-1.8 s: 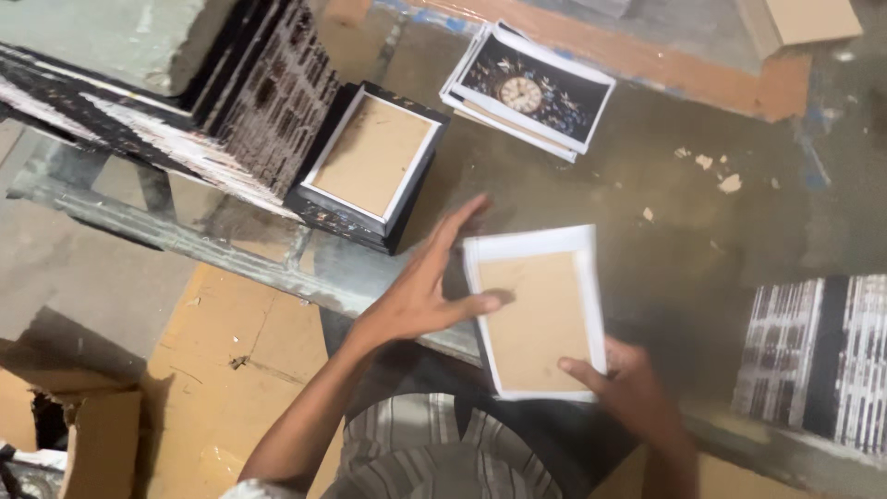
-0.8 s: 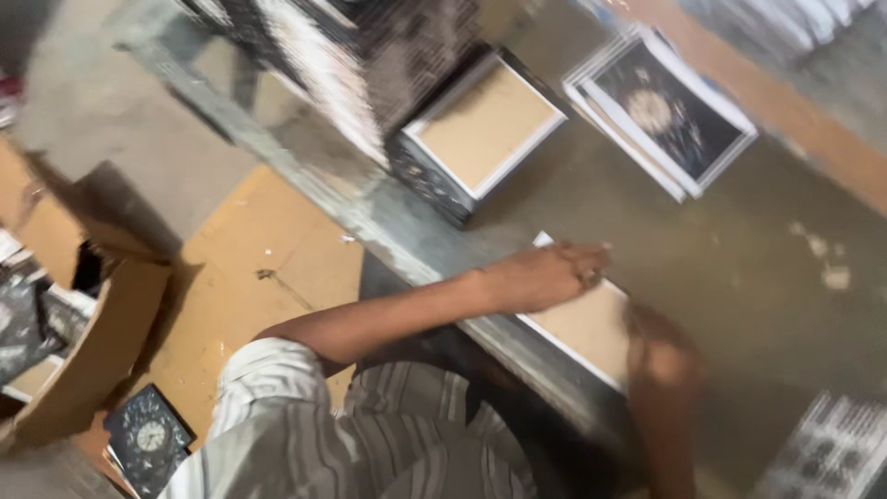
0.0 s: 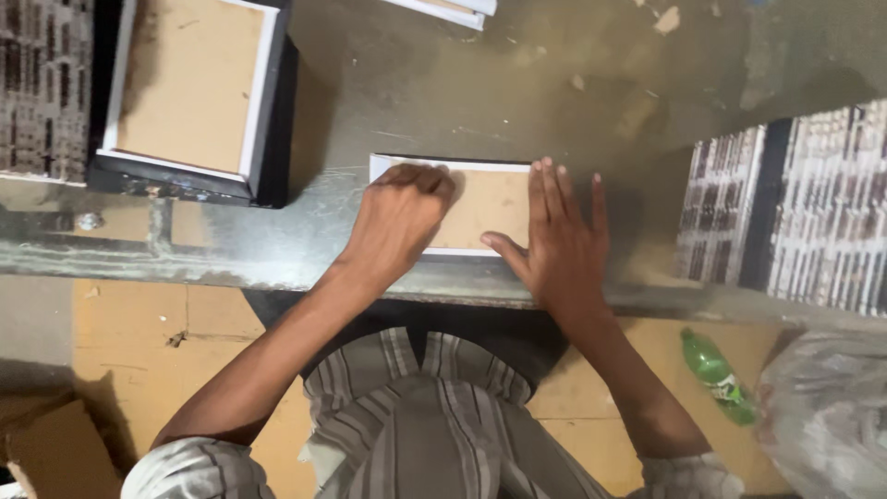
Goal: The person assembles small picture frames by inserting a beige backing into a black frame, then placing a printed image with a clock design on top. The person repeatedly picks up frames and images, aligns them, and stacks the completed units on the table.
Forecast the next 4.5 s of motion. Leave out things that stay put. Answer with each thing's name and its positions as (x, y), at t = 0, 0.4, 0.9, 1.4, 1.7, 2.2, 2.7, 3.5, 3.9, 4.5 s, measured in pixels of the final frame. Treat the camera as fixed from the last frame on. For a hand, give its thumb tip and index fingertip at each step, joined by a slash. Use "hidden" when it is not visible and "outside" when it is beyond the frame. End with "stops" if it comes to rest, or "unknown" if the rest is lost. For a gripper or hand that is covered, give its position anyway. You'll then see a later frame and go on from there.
cardboard cover wrapped in black clock-print paper: (478, 208) (457, 204) (458, 204) (479, 245) (489, 230) (479, 232) (486, 235) (468, 251) (469, 249) (466, 257)
left hand: (446, 211)/(452, 173) (438, 236)/(390, 157) (418, 175)/(390, 139) (453, 210)/(465, 203) (454, 149)/(470, 171) (448, 142)/(457, 162) (460, 164)/(465, 159) (453, 213)/(465, 176) (522, 117)/(527, 90) (579, 157)/(591, 126)
right hand: (486, 238)/(541, 168) (480, 235)/(541, 164) (450, 255)/(539, 159) (520, 213)/(582, 148) (561, 180)/(542, 165) (552, 178)/(536, 179) (540, 182)/(524, 174) (483, 240)/(492, 184) (488, 235)/(502, 190) (480, 245)/(585, 177)

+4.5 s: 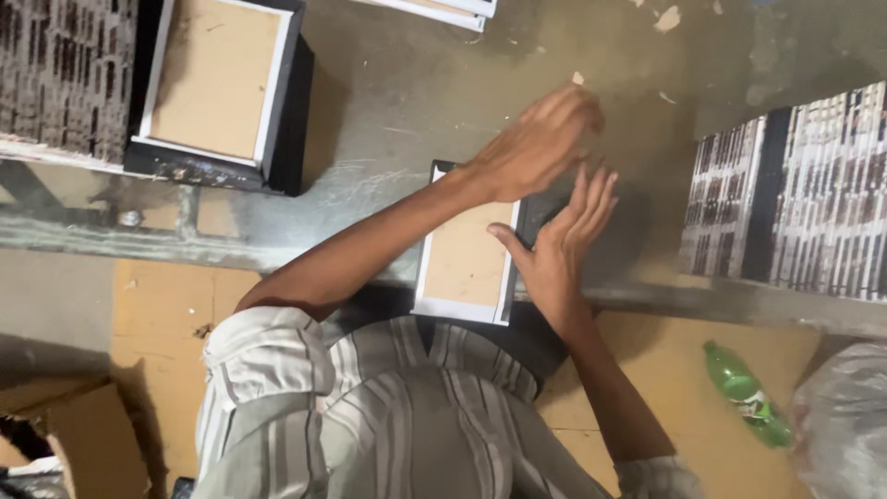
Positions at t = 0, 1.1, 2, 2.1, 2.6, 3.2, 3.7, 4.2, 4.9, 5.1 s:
cardboard cover wrapped in black clock-print paper: (468, 249) (509, 164) (513, 204) (490, 222) (478, 240) (468, 240) (469, 251) (444, 259) stops
left hand: (577, 149)/(588, 118) (418, 217)/(428, 213) (446, 254)/(443, 216) (444, 226)/(453, 192) (413, 179)/(429, 221) (410, 191)/(434, 204) (432, 198)/(444, 185) (419, 198)/(429, 174) (432, 223)/(438, 216) (432, 111)/(435, 115)
right hand: (482, 238)/(582, 168) (496, 253)/(503, 222) (541, 225)/(542, 202) (532, 235)/(526, 214) (560, 202)/(535, 202) (544, 230)/(534, 208) (531, 215)/(525, 200) (496, 216)/(496, 204) (478, 254)/(479, 214) (481, 255)/(482, 220)

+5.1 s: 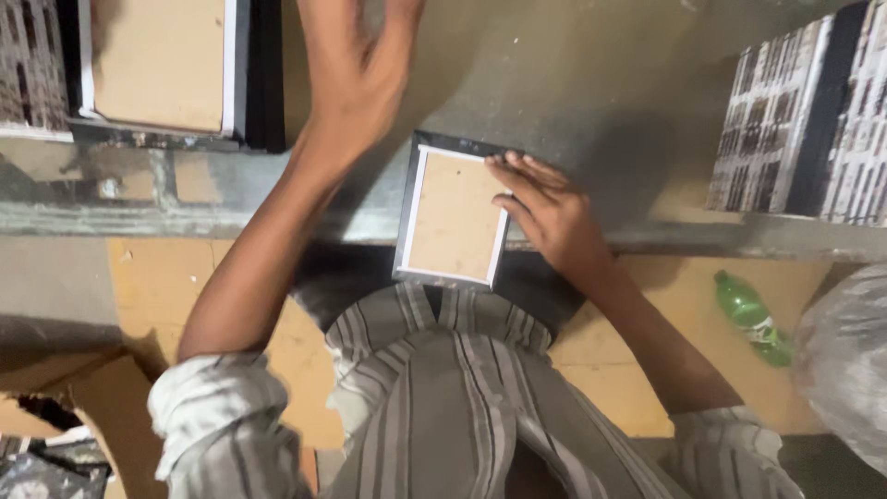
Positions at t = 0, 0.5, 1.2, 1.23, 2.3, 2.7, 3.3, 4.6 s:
cardboard cover wrapped in black clock-print paper: (457, 212) (448, 218) (450, 203) (452, 191) (120, 59) stops
cardboard cover wrapped in black clock-print paper: hidden hidden hidden hidden outside outside (469, 219) (486, 196)
left hand: (437, 33)/(442, 38) (556, 126)/(575, 92) (499, 154)/(456, 153) (470, 130)/(443, 130) outside outside (426, 224)/(471, 176) (447, 195)/(469, 150)
right hand: (496, 203)/(497, 163) (487, 204)/(581, 124) (487, 226)/(621, 148) (501, 215)/(637, 150) (572, 170)/(641, 130) (618, 152)/(701, 100) (535, 224)/(543, 199) (513, 173)/(517, 157)

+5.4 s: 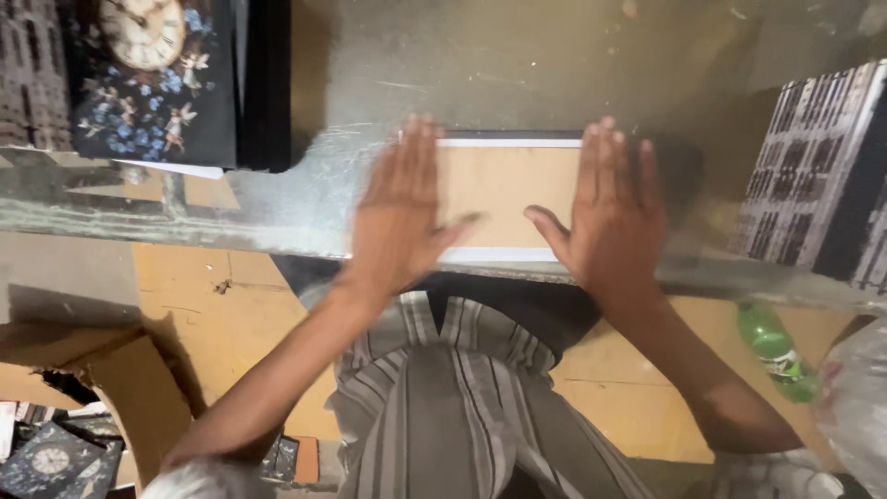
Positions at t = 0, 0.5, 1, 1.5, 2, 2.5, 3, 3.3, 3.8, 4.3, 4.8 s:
cardboard cover wrapped in black clock-print paper: (506, 197) (504, 168) (503, 243) (541, 198) (478, 163) (414, 131) (405, 157) (444, 187) (444, 196) (483, 205) (506, 205)
left hand: (486, 220)/(442, 132) (468, 142)/(430, 155) (481, 223)/(543, 141) (495, 195)/(532, 143) (432, 192)/(429, 128) (424, 175)/(382, 102) (367, 216)/(302, 164) (392, 168)/(374, 161) (410, 168)/(385, 133) (418, 125)/(453, 140) (450, 117)/(484, 138)
right hand: (527, 209)/(590, 132) (501, 219)/(616, 125) (562, 247)/(570, 218) (573, 182)/(566, 151) (574, 218)/(653, 153) (454, 200)/(470, 122) (446, 200)/(488, 115) (467, 192)/(557, 117) (505, 194)/(532, 142) (552, 169)/(532, 163) (582, 129)/(561, 131)

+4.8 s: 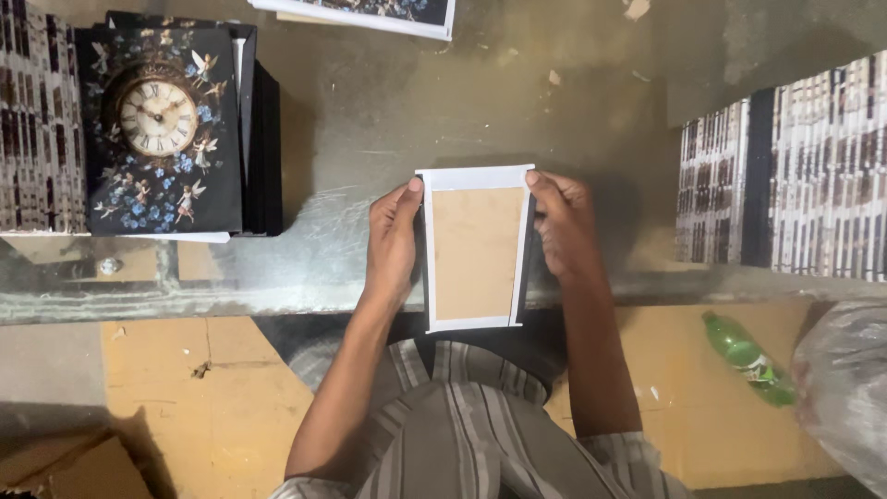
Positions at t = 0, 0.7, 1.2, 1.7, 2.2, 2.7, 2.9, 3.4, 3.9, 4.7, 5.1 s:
cardboard cover wrapped in black clock-print paper: (475, 249) (463, 244) (462, 267) (463, 265) (460, 281) (461, 277) (459, 286) (467, 274) (526, 248) (500, 263) (494, 270)
left hand: (417, 180)/(448, 194) (415, 185)/(431, 175) (409, 207)/(428, 187) (444, 242)/(455, 199) (427, 201)/(434, 155) (509, 148)/(524, 104) (544, 137)/(557, 91) (502, 186)/(484, 171) (453, 206)/(461, 193) (450, 199)/(472, 214) (464, 218)/(474, 204)
right hand: (532, 178)/(514, 181) (530, 192)/(518, 176) (505, 195)/(501, 185) (489, 243)/(490, 186) (480, 247)/(473, 213) (484, 237)/(506, 191) (480, 243)/(553, 179) (471, 300)/(552, 209) (544, 283)/(581, 251) (587, 212)/(553, 205) (549, 220)/(537, 210)

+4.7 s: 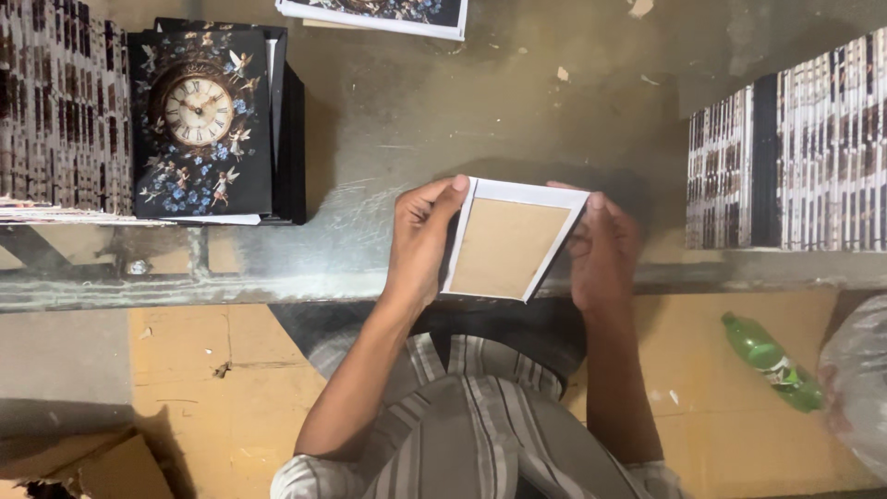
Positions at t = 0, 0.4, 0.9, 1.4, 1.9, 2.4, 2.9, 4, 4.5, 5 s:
cardboard cover wrapped in black clock-print paper: (510, 241) (512, 251) (483, 259) (475, 244) (473, 250) (481, 262) (457, 289) (130, 221) stops
left hand: (461, 183)/(482, 199) (474, 202)/(484, 189) (442, 203)/(458, 187) (455, 247)/(471, 208) (444, 113)/(446, 110) (544, 152)/(550, 131) (515, 181)/(492, 157) (227, 225)/(134, 188) (254, 176)/(153, 129) (257, 178)/(194, 93)
right hand: (594, 197)/(560, 192) (557, 206)/(545, 197) (521, 211)/(521, 188) (500, 260)/(503, 196) (499, 255)/(500, 213) (497, 267)/(558, 201) (485, 296)/(555, 197) (542, 248)/(596, 197) (548, 243)/(586, 206) (551, 238)/(584, 203)

